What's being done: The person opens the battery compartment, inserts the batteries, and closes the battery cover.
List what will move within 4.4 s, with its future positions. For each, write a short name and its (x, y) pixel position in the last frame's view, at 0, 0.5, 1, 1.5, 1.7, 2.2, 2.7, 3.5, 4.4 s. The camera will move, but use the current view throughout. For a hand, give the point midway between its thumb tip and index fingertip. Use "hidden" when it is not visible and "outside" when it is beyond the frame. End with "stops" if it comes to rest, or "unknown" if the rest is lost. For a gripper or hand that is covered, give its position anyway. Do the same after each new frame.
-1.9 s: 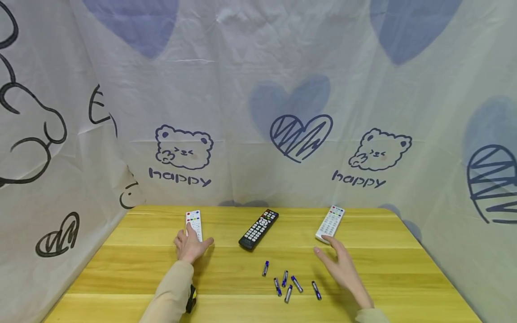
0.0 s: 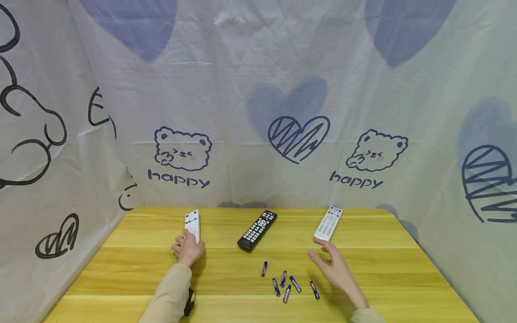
white remote control with QR label: (193, 227) (199, 226) (204, 230) (204, 234) (205, 235) (208, 238) (212, 242) (225, 246) (239, 250)
white battery cover: hidden hidden hidden hidden (217, 254) (218, 256) (223, 258) (238, 261) (250, 267)
left hand: (196, 233) (201, 231) (204, 231) (206, 233) (207, 233) (206, 233) (208, 233) (219, 234) (234, 235)
right hand: (308, 241) (306, 242) (306, 242) (306, 242) (306, 242) (305, 242) (303, 244) (283, 251) (253, 255)

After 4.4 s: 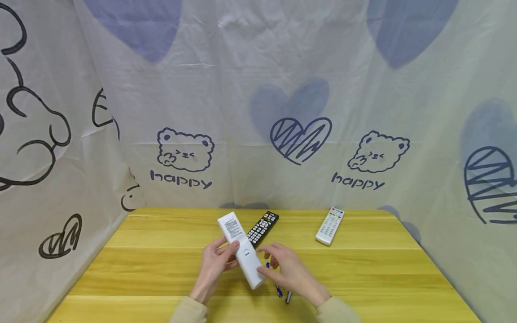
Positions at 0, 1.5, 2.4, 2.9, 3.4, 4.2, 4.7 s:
white battery cover: (252, 268) (257, 272) (258, 273) (257, 270) (258, 266) (268, 261) (287, 258)
right hand: (256, 255) (251, 258) (252, 260) (252, 259) (253, 257) (264, 255) (283, 252)

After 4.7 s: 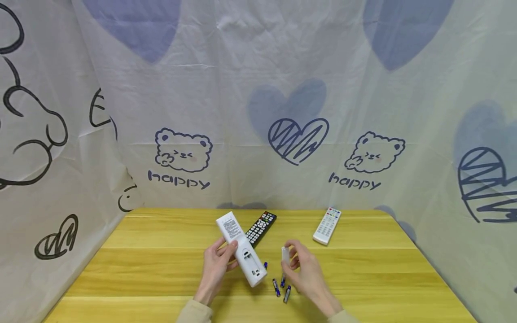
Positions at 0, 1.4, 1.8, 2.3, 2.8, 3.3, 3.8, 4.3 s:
white battery cover: (285, 257) (337, 258) (342, 261) (341, 263) (341, 261) (344, 266) stops
right hand: (280, 251) (329, 250) (334, 254) (334, 256) (335, 257) (334, 254) (318, 269) (308, 279)

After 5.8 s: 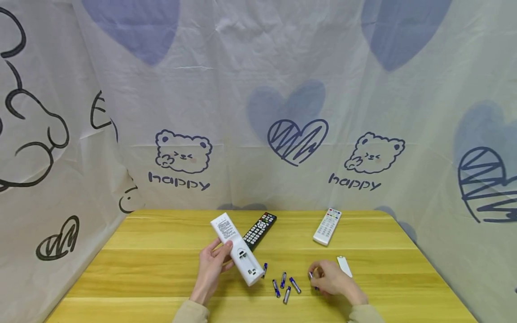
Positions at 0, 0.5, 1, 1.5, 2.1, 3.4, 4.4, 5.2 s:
white remote control with QR label: (238, 249) (238, 248) (240, 248) (242, 249) (244, 250) (247, 252) stops
blue and silver battery: (313, 281) (309, 257) (294, 253) (281, 256) (268, 262) (260, 263) stops
left hand: (230, 235) (230, 234) (231, 235) (234, 235) (237, 237) (239, 239) stops
right hand: (306, 274) (303, 249) (290, 249) (281, 254) (267, 261) (260, 264) stops

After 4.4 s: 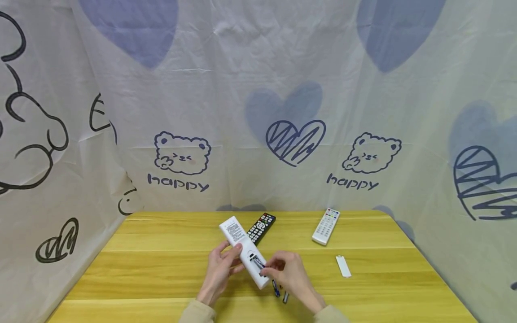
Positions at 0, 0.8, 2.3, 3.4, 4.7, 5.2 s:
blue and silver battery: (294, 285) (294, 285) (294, 285) (294, 283) (289, 257) (282, 254)
right hand: (261, 264) (263, 265) (291, 275) (290, 277) (283, 251) (276, 246)

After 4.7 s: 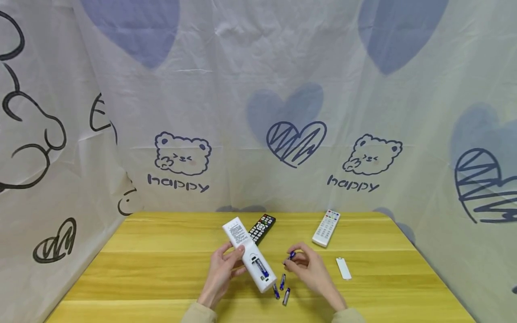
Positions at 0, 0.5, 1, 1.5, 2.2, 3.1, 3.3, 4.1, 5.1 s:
blue and silver battery: (289, 258) (283, 255) (274, 262) (268, 263) (262, 266) (259, 266) (259, 265) (260, 267) hidden
right hand: (283, 253) (276, 248) (268, 254) (263, 257) (257, 259) (255, 261) stops

